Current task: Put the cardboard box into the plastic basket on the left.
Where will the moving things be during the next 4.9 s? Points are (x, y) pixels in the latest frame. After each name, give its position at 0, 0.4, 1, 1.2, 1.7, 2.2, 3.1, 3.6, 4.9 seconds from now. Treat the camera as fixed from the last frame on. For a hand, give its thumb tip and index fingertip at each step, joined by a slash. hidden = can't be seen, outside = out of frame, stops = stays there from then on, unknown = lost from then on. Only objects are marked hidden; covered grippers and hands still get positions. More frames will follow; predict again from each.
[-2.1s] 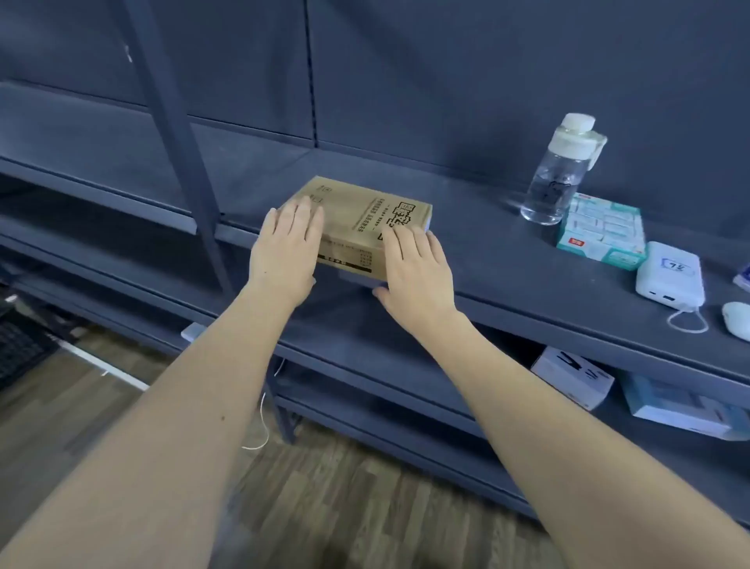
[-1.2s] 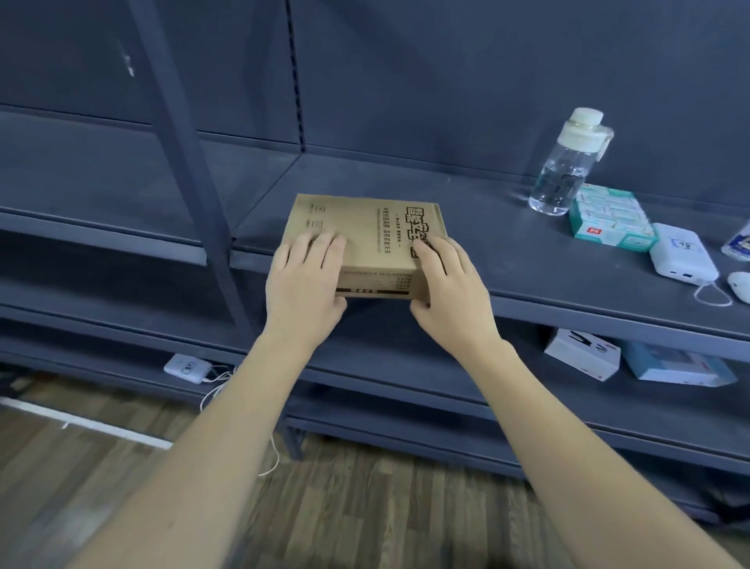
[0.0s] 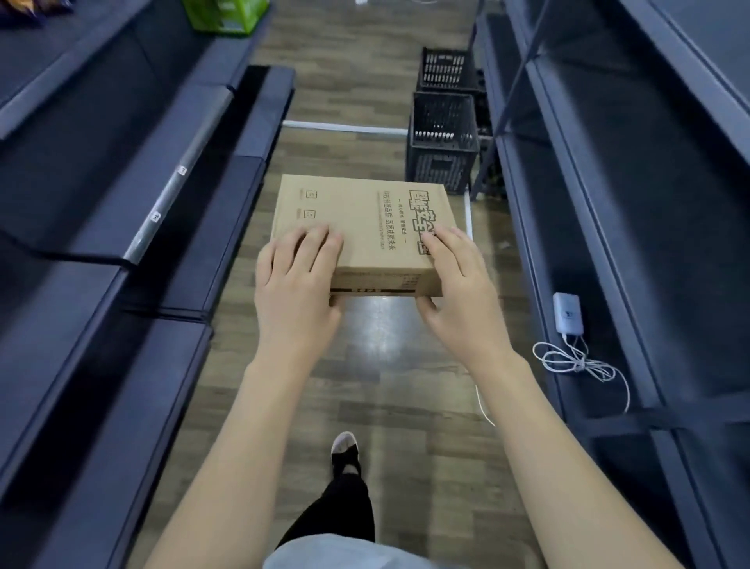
flat printed cardboard box: (361, 232) (336, 129) (344, 5) outside outside outside outside outside outside
left hand: (324, 294)/(327, 235) (313, 177)/(312, 129) (329, 50)/(330, 10) (322, 36)/outside outside outside outside outside outside
right hand: (429, 288)/(432, 234) (391, 185)/(394, 138) (388, 51)/(388, 12) (376, 36)/outside outside outside outside outside outside

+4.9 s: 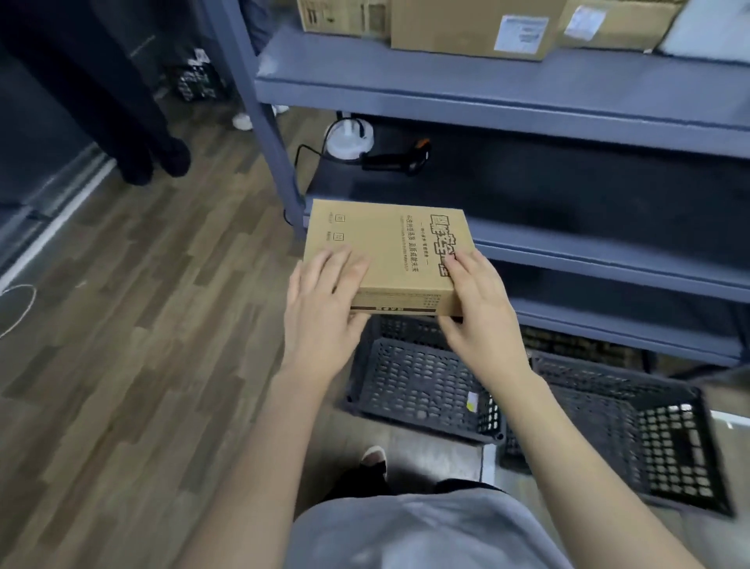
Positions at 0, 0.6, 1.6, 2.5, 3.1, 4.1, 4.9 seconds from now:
flat printed cardboard box: (388, 256) (497, 234) (499, 269) (521, 218) (539, 233) (573, 197) (525, 234)
left hand: (358, 315)/(356, 263) (461, 231)/(410, 172) (441, 285)/(452, 225) (445, 267)/(457, 185) (436, 256)/(480, 160) (503, 284)/(500, 180) (472, 318)/(469, 239)
right hand: (448, 314)/(451, 256) (544, 314)/(564, 260) (556, 307)/(563, 251) (576, 298)/(608, 241) (620, 304)/(638, 246) (583, 305)/(674, 230) (524, 331)/(591, 257)

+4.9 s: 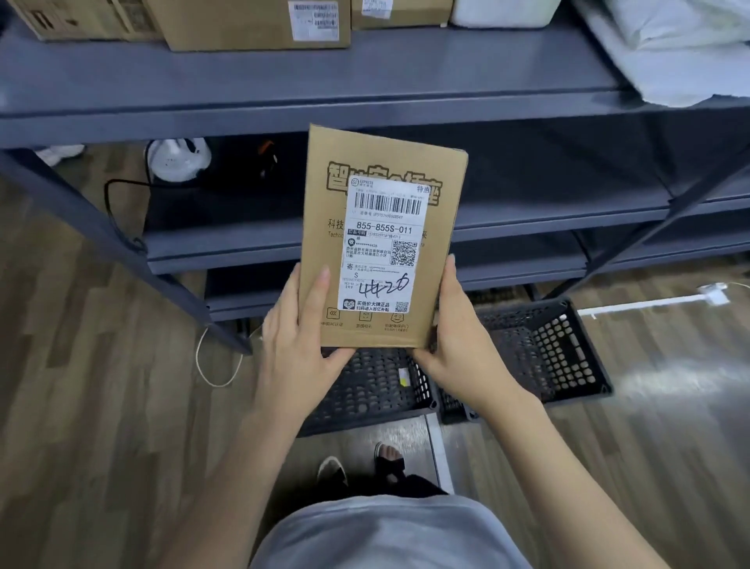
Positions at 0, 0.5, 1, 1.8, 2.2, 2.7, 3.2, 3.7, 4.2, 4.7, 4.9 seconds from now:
flat printed cardboard box: (380, 241) (347, 365) (330, 387) (319, 369) stops
left hand: (357, 339)/(323, 264) (344, 418)/(319, 361) (327, 416)/(305, 381) (306, 400)/(304, 376) (307, 390)/(309, 368) (309, 389)/(311, 368) (316, 397)/(317, 378) (310, 385)/(312, 367) (311, 399)/(313, 375) (295, 352)/(287, 335) (269, 324)/(263, 303)
right hand: (409, 337)/(446, 248) (368, 408)/(387, 346) (338, 417)/(352, 369) (326, 397)/(330, 369) (330, 397)/(332, 368) (328, 389)/(328, 364) (336, 392)/(326, 377) (333, 392)/(327, 362) (333, 387)/(330, 362) (328, 331)/(330, 316) (304, 310)/(311, 287)

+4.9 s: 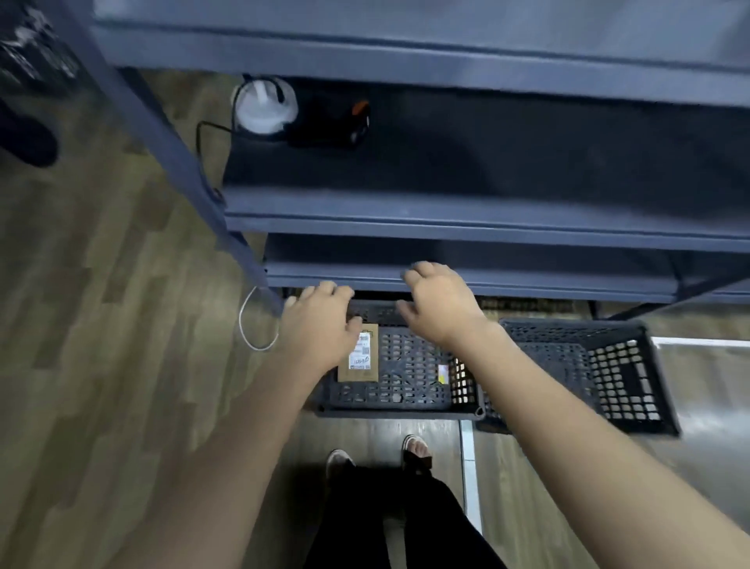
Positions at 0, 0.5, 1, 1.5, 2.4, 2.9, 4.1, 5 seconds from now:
taped cardboard box: hidden outside outside outside outside outside (490, 78) (479, 211)
left hand: (359, 308)/(352, 283) (399, 252)/(393, 207) (396, 148)/(377, 85) outside outside outside (480, 200)/(415, 101) (383, 286)/(364, 228)
right hand: (396, 298)/(403, 273) (444, 276)/(456, 233) (496, 184)/(515, 122) outside outside outside (531, 238)/(615, 149) (490, 316)/(546, 259)

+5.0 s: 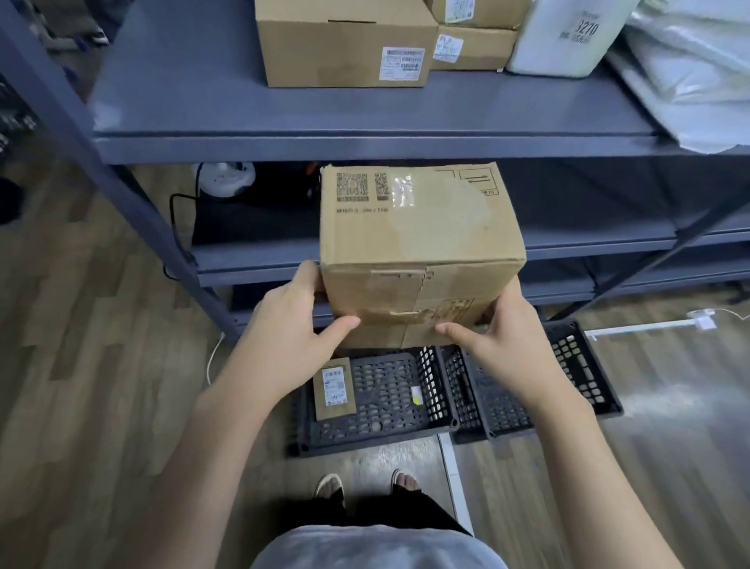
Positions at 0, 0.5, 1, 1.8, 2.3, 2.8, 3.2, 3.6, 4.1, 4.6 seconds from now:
taped cardboard box: (418, 250) (451, 252) (478, 236) (504, 226) (494, 221) (501, 231) (499, 242) (510, 214) (493, 229) (475, 252)
left hand: (358, 313)/(339, 273) (427, 265)/(383, 224) (451, 332)/(424, 214) (450, 327)/(451, 219) (455, 328)/(453, 221) (400, 303)/(442, 189) (445, 266)/(471, 177) (454, 272)/(458, 195) (437, 310)/(443, 229) (434, 327)/(426, 252)
right hand: (438, 324)/(469, 278) (471, 333)/(486, 274) (488, 340)/(493, 262) (512, 334)/(567, 234) (514, 321)/(576, 235) (551, 320)/(591, 242) (562, 317)/(593, 244) (572, 322)/(613, 244) (520, 315)/(592, 244) (506, 324)/(576, 256)

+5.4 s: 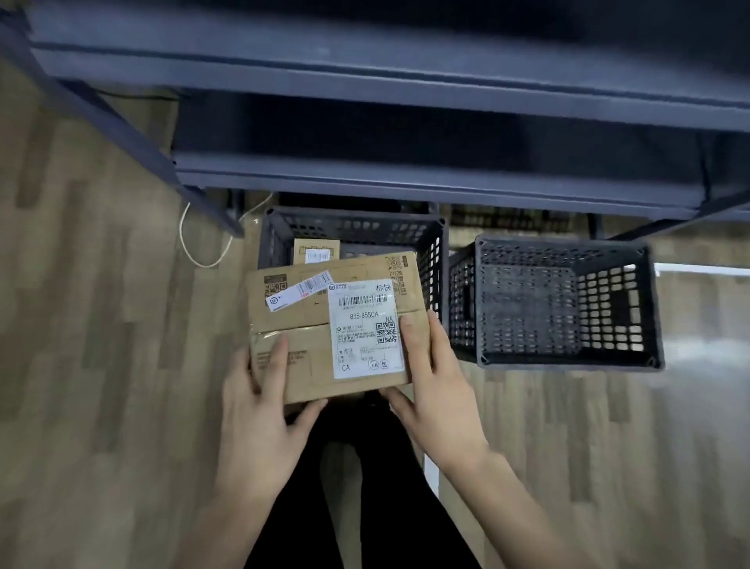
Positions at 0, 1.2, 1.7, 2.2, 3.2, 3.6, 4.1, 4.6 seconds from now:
taped cardboard box: (339, 327) (383, 279) (385, 275) (386, 273) (372, 274) (371, 275) (366, 272) (365, 269)
left hand: (322, 402)/(282, 333) (356, 294)/(363, 272) (359, 295)/(368, 273) (356, 295)/(370, 275) (352, 301)/(360, 274) (346, 288)/(357, 271) (335, 286)/(353, 273) (339, 293)/(351, 269)
right hand: (382, 386)/(407, 314) (396, 302)/(412, 276) (406, 293)/(412, 275) (409, 292)/(402, 265) (397, 288)/(383, 268) (396, 291)/(389, 273) (387, 288)/(386, 278) (384, 284)/(373, 267)

